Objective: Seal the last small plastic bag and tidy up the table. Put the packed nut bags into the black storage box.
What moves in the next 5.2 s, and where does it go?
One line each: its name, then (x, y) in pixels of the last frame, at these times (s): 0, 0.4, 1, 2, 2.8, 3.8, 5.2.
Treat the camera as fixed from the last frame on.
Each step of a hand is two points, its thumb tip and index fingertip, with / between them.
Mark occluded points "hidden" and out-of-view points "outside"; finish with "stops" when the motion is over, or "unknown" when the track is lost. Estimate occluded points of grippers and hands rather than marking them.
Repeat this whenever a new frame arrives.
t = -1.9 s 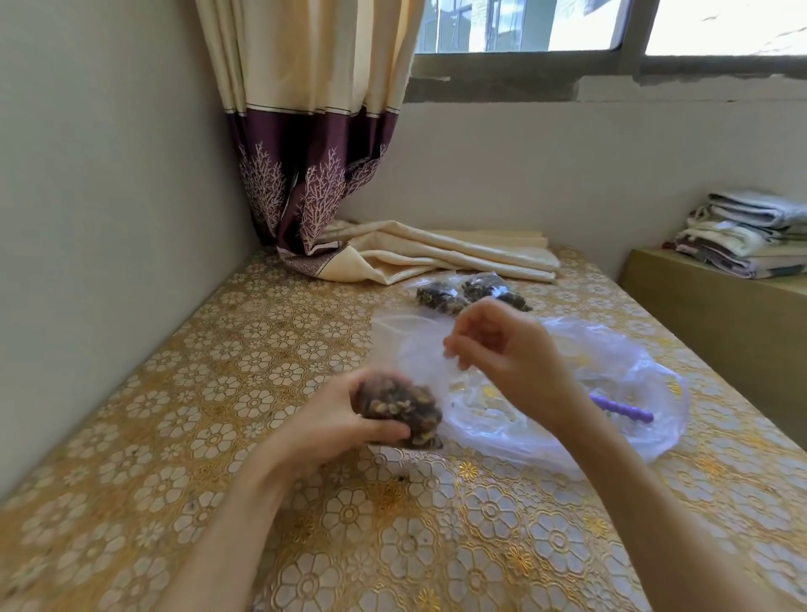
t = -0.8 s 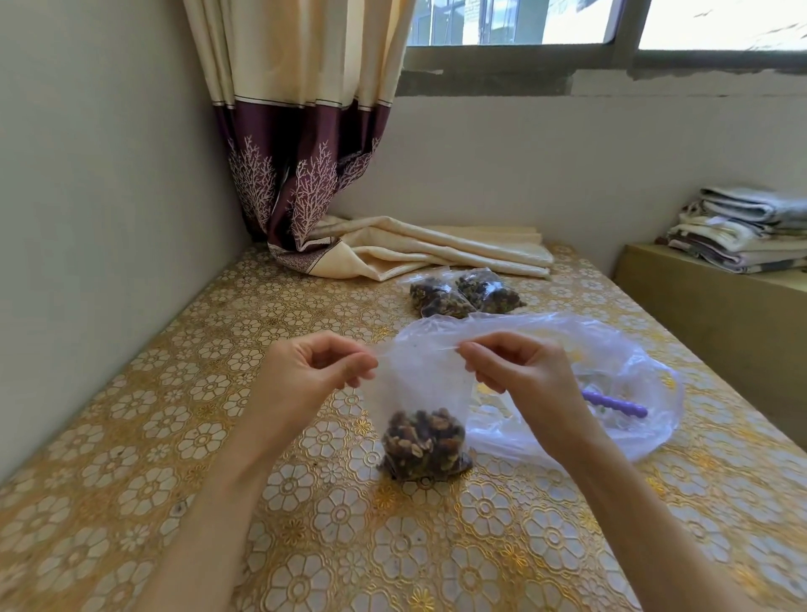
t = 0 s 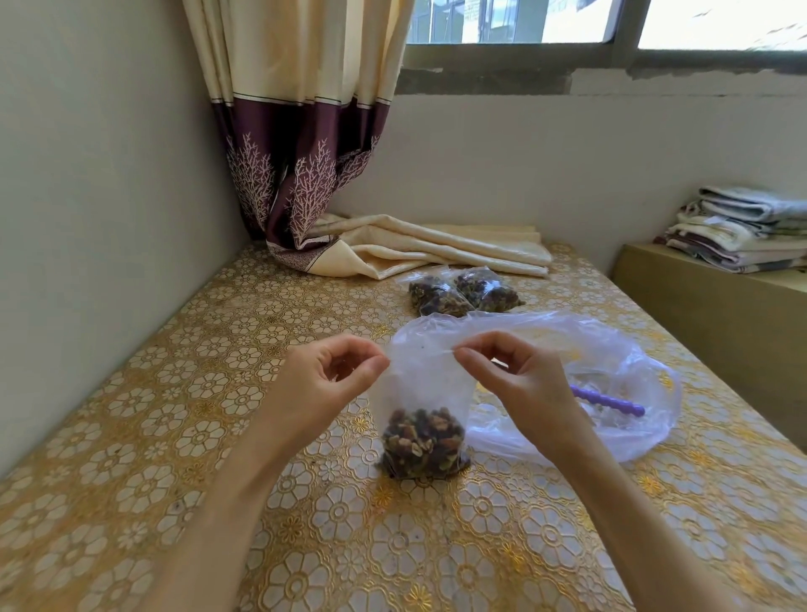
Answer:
half-filled clear zip bag of nuts: (422, 414) (423, 415) (424, 421) (425, 429) (430, 411) (318, 322) (388, 301)
full clear zip bag of nuts: (438, 297) (438, 297) (438, 297) (438, 297) (438, 297) (430, 295) (647, 248)
left hand: (390, 366)/(390, 370) (399, 366)/(404, 372) (419, 370)/(420, 366) (421, 380)/(425, 382) (433, 414)/(423, 384) (327, 347)/(320, 344) (391, 307)/(383, 332)
right hand: (455, 356)/(451, 352) (452, 358)/(451, 360) (439, 366)/(437, 366) (427, 378)/(427, 379) (477, 344)/(478, 360) (422, 296)/(441, 281) (648, 313)/(641, 280)

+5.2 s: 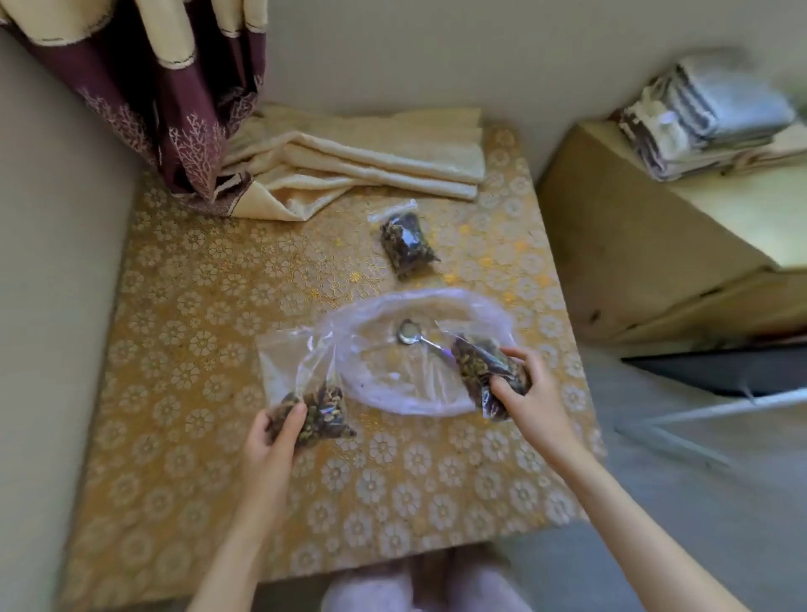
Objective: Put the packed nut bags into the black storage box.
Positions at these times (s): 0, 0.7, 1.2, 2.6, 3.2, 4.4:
half-filled clear zip bag of nuts: (305, 386) (580, 521) outside outside outside outside
full clear zip bag of nuts: (485, 370) outside outside outside outside outside
left hand: (306, 410)/(306, 406) (560, 536)/(550, 544) outside outside outside outside
right hand: (491, 378)/(494, 353) outside outside outside outside outside

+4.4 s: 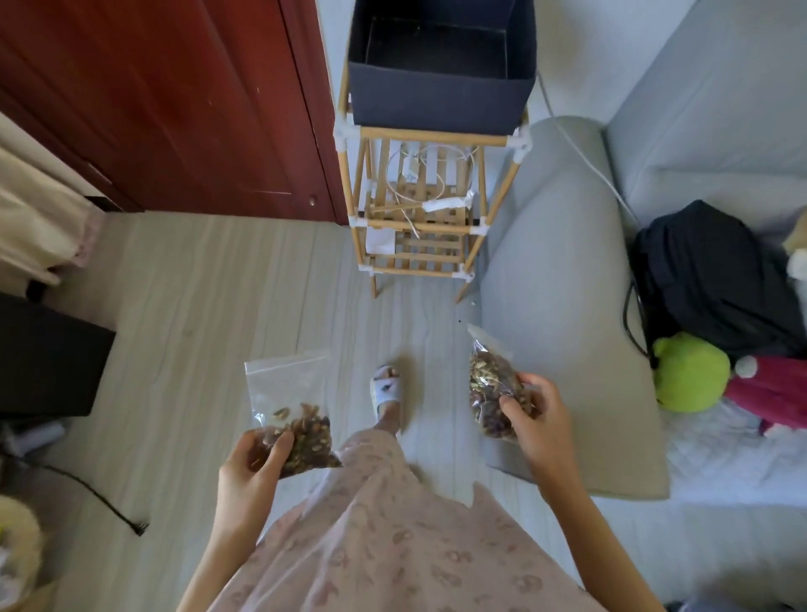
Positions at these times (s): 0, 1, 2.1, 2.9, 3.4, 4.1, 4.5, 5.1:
half-filled clear zip bag of nuts: (293, 415) (405, 15) (395, 61) (395, 61) hidden hidden hidden hidden
full clear zip bag of nuts: (497, 387) (469, 11) (430, 57) (430, 57) hidden hidden hidden hidden
left hand: (286, 435)/(287, 440) (399, 20)/(387, 17) outside (335, 347)/(333, 324) (499, 405)/(485, 389) outside outside outside
right hand: (501, 397)/(512, 377) (470, 35)/(484, 12) (453, 41)/(446, 49) (313, 150)/(311, 163) (329, 266)/(339, 273) (221, 571)/(236, 579) outside outside

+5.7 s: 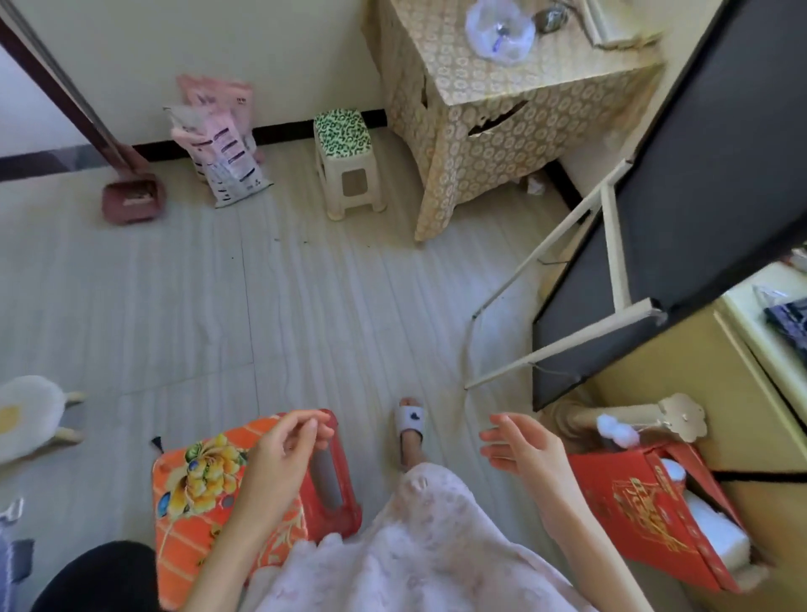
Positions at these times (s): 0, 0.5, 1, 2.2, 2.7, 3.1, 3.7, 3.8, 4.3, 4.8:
full clear zip bag of nuts: (550, 19) (550, 19) (550, 19) (550, 19) (550, 19) (552, 16) (548, 12) (533, 27) (430, 76) (439, 65)
left hand: (312, 422)/(331, 423) (305, 248)/(319, 241) (318, 119)/(328, 119) outside outside outside outside outside (456, 23)/(453, 28) (435, 55)/(444, 85)
right hand: (500, 418)/(487, 422) (465, 209)/(454, 215) (447, 117)/(439, 119) outside (544, 2)/(549, 16) (540, 16)/(566, 19) (540, 7)/(560, 15) (525, 18)/(545, 32) (432, 64)/(439, 82) (428, 62)/(443, 79)

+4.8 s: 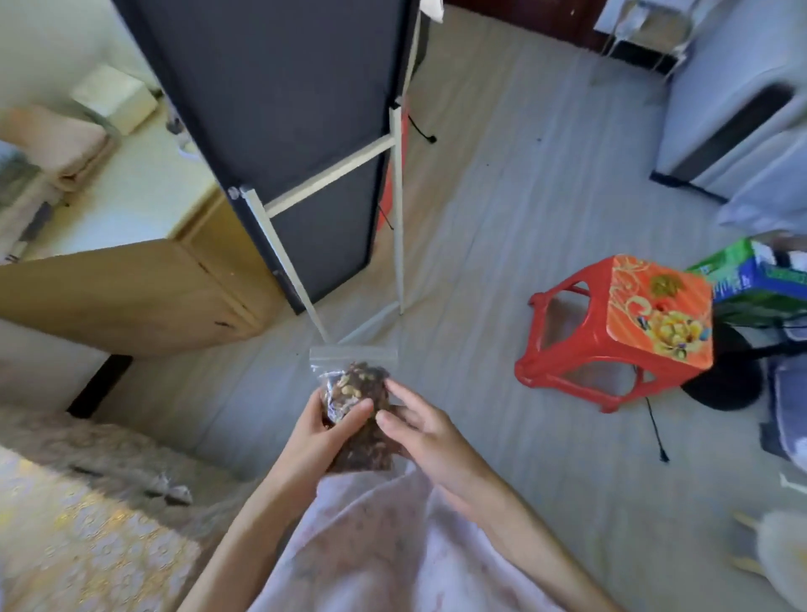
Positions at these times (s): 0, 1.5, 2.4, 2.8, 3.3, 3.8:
full clear zip bag of nuts: (354, 406) (556, 45) outside outside outside outside
left hand: (371, 402)/(364, 385) (558, 43)/(553, 35) outside outside outside outside
right hand: (373, 415)/(376, 375) (668, 87)/(662, 83) outside outside outside outside

